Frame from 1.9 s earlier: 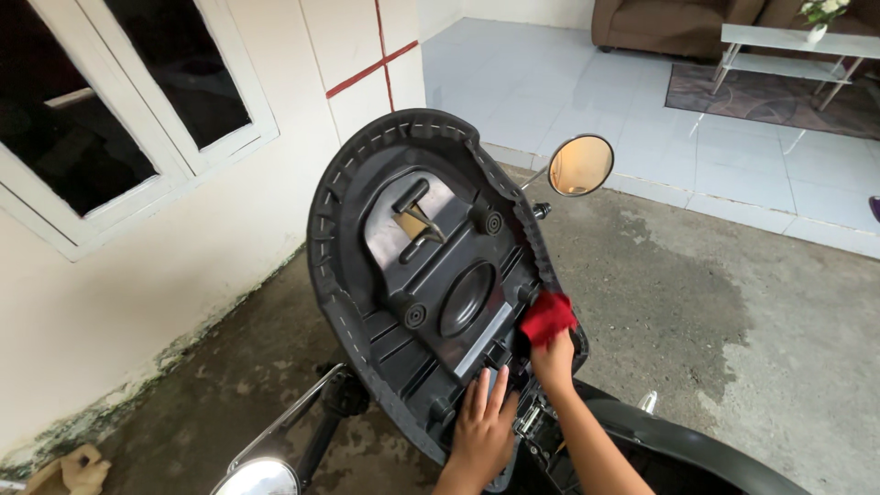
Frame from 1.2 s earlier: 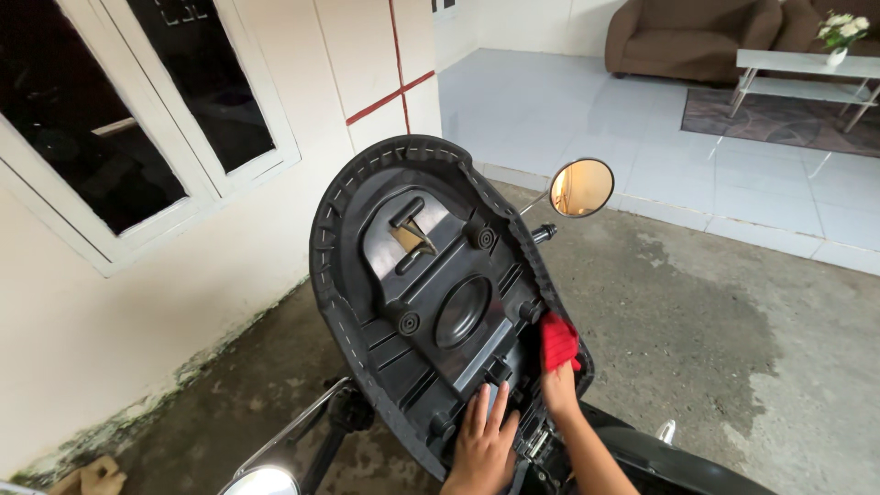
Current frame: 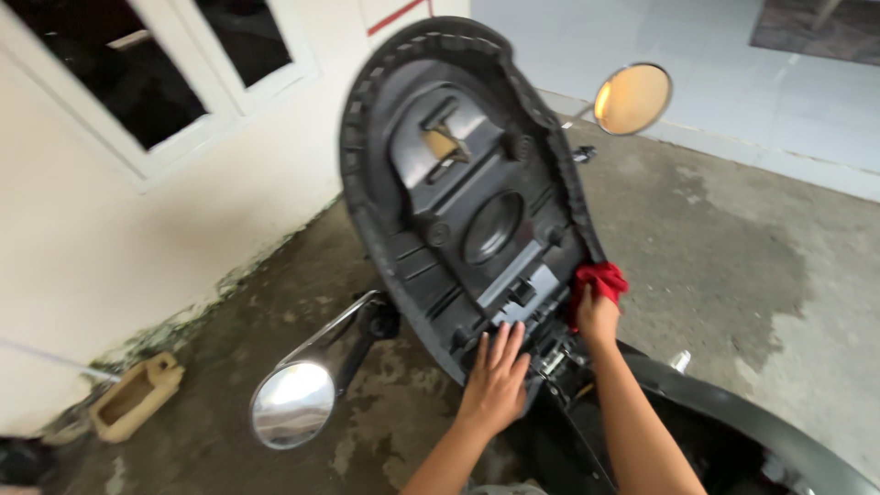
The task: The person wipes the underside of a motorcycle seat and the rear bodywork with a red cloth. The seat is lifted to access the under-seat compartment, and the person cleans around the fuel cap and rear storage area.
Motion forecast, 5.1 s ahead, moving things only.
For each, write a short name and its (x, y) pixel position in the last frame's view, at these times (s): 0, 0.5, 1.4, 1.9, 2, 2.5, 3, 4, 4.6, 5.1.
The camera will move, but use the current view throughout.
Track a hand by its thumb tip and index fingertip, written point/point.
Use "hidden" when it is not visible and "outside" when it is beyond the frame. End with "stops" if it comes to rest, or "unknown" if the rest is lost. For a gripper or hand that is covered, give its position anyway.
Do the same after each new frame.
red cloth: (597, 286) (591, 253) (418, 254) (417, 269) (415, 264) (447, 276) (432, 273) (443, 338) (451, 356) (570, 441)
left hand: (522, 380)/(525, 359) (493, 362)/(495, 346) (376, 364)/(361, 322) (389, 356)/(372, 323) (386, 355)/(371, 323) (396, 348)/(378, 320) (398, 352)/(379, 322) (422, 363)/(399, 338) (437, 351)/(426, 331) (465, 343)/(459, 331)
right hand: (588, 286)/(589, 279) (592, 264)/(590, 249) (401, 277)/(376, 246) (397, 299)/(390, 289) (397, 299)/(393, 290) (437, 311)/(431, 307) (418, 304)/(416, 296) (416, 364)/(412, 344) (426, 375)/(443, 343) (557, 459)/(553, 432)

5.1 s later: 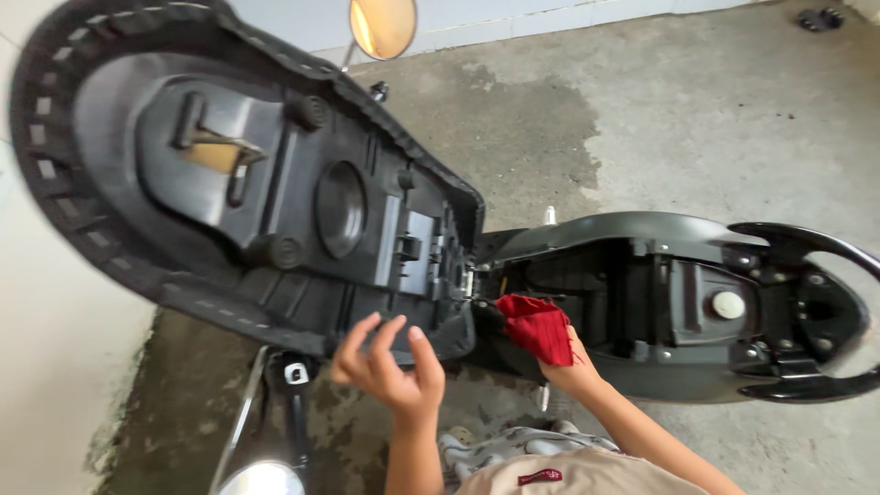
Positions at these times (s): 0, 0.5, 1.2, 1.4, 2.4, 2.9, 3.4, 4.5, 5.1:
red cloth: (538, 327) (627, 312) (562, 302) (556, 287) (794, 400) (790, 316) (796, 242) (775, 257) (754, 234)
left hand: (411, 328)/(398, 322) (603, 328)/(593, 295) (549, 301)/(541, 296) (547, 289)/(540, 285) (773, 392)/(780, 378) (783, 326)/(773, 310) (817, 272)/(822, 260) (799, 273)/(783, 256) (771, 237)/(754, 227)
right hand: (538, 348)/(522, 331) (641, 321)/(627, 317) (694, 320)/(682, 311) (716, 351)/(706, 340) outside outside outside outside (836, 125)/(824, 132)

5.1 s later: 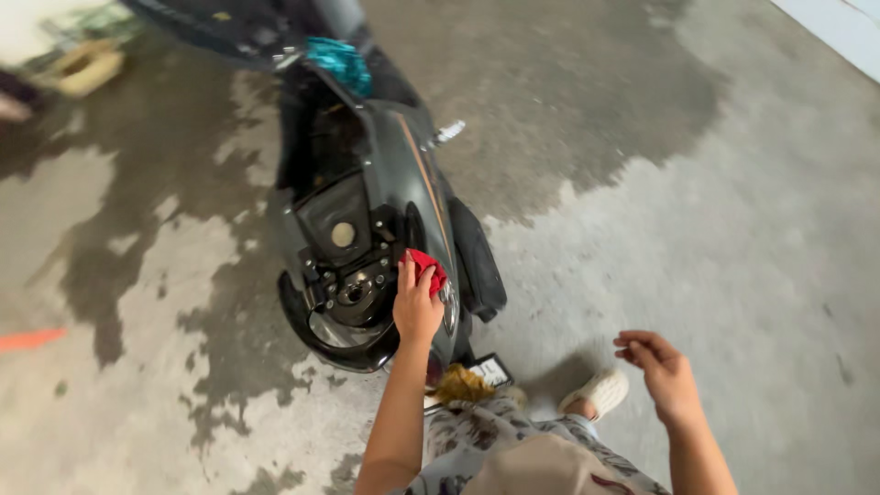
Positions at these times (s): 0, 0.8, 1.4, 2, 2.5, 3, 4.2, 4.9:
red cloth: (425, 269) (445, 248) (430, 177) (385, 72) (343, 115) (352, 150) (428, 236) (369, 318)
left hand: (434, 292)/(433, 268) (460, 252)/(451, 246) (451, 168)/(442, 162) (403, 59)/(376, 68) (437, 202)/(431, 205) (469, 241)/(471, 259) (546, 265)/(556, 285) (546, 348)/(548, 365)
right hand: (634, 343)/(622, 335) (678, 145)/(665, 146) (510, 54)/(502, 63) (393, 85)/(382, 90) (343, 112)/(333, 115) (350, 146)/(335, 150) (428, 226)/(416, 238) (384, 321)/(363, 327)

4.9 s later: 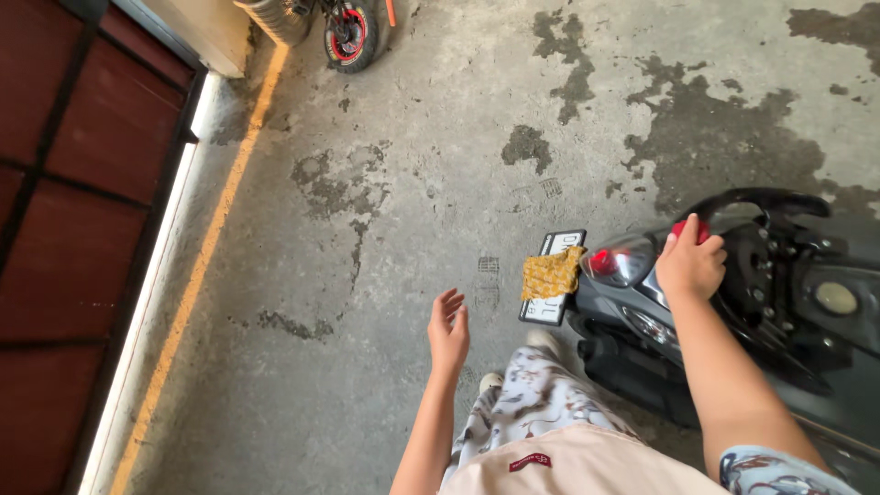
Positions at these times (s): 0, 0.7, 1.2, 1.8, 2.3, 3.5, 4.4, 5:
red cloth: (690, 231) (706, 196) (735, 204) (852, 164) outside outside outside outside
left hand: (462, 307)/(453, 290) (561, 104)/(570, 97) (710, 79)/(719, 87) (874, 45)/(874, 54) outside outside outside outside
right hand: (667, 238)/(691, 216) (685, 181)/(695, 184) (721, 186)/(734, 194) (844, 158)/(865, 170) outside outside outside outside

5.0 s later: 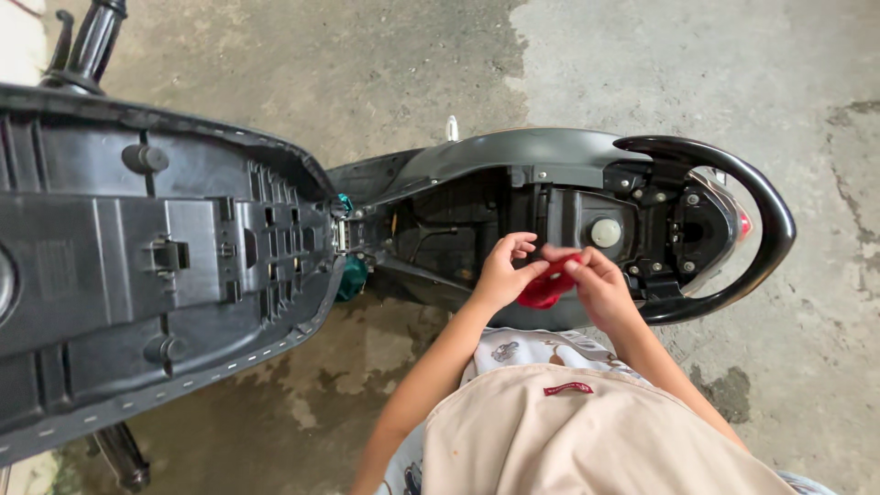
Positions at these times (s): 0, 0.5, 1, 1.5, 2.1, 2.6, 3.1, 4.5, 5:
red cloth: (549, 283) (576, 273) (593, 244) (587, 264) (576, 260) (569, 248) (567, 252) (571, 259) (578, 271)
left hand: (541, 262)/(534, 240) (506, 257)/(504, 248) (494, 257)/(492, 249) (504, 259)/(502, 252) (495, 262)/(493, 254) (490, 259)/(488, 251) (482, 259)/(480, 252) (491, 261)/(489, 254) (513, 260)/(512, 253)
right hand: (573, 265)/(579, 266) (572, 245)/(574, 215) (567, 227)/(563, 197) (543, 253)/(554, 225) (549, 281)/(553, 255) (544, 267)/(554, 237) (543, 222)/(556, 192) (570, 245)/(552, 223) (566, 275)/(551, 264)

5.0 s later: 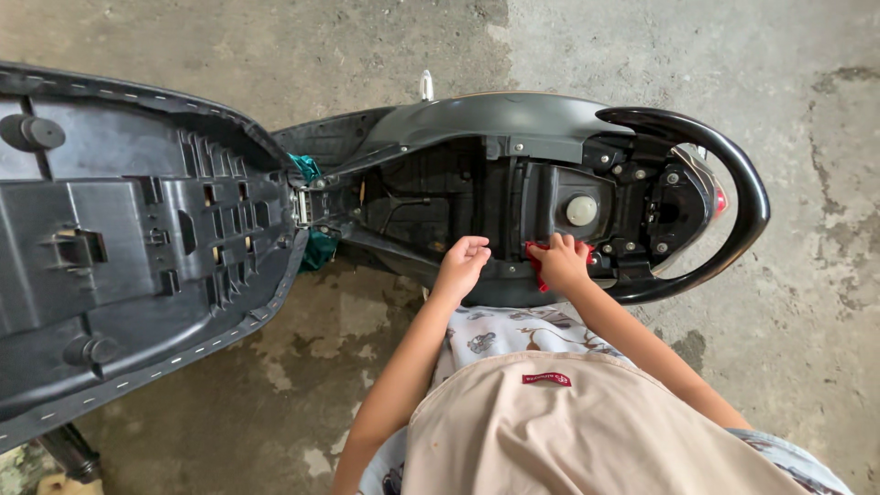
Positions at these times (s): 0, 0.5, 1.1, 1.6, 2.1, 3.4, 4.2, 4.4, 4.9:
red cloth: (555, 260) (613, 232) (590, 246) (611, 246) (621, 237) (553, 227) stops
small yellowish stick-like item: (362, 191) (362, 191) (362, 191) (362, 191) (362, 191) (350, 177) (391, 183) (455, 180) (598, 229)
left hand: (488, 251)/(487, 243) (472, 248)/(472, 239) (473, 254)/(473, 246) (469, 253)/(469, 245) (465, 256)/(464, 247) (386, 190)/(375, 185) (419, 204)/(407, 204) (470, 230)/(472, 217) (525, 223)/(528, 212)
right hand: (543, 264)/(528, 252) (593, 248)/(588, 246) (542, 265)/(534, 251) (561, 262)/(556, 251) (585, 256)/(581, 246) (611, 258)/(637, 246) (601, 283)/(612, 274) (542, 250)/(541, 241) (577, 250)/(573, 241)

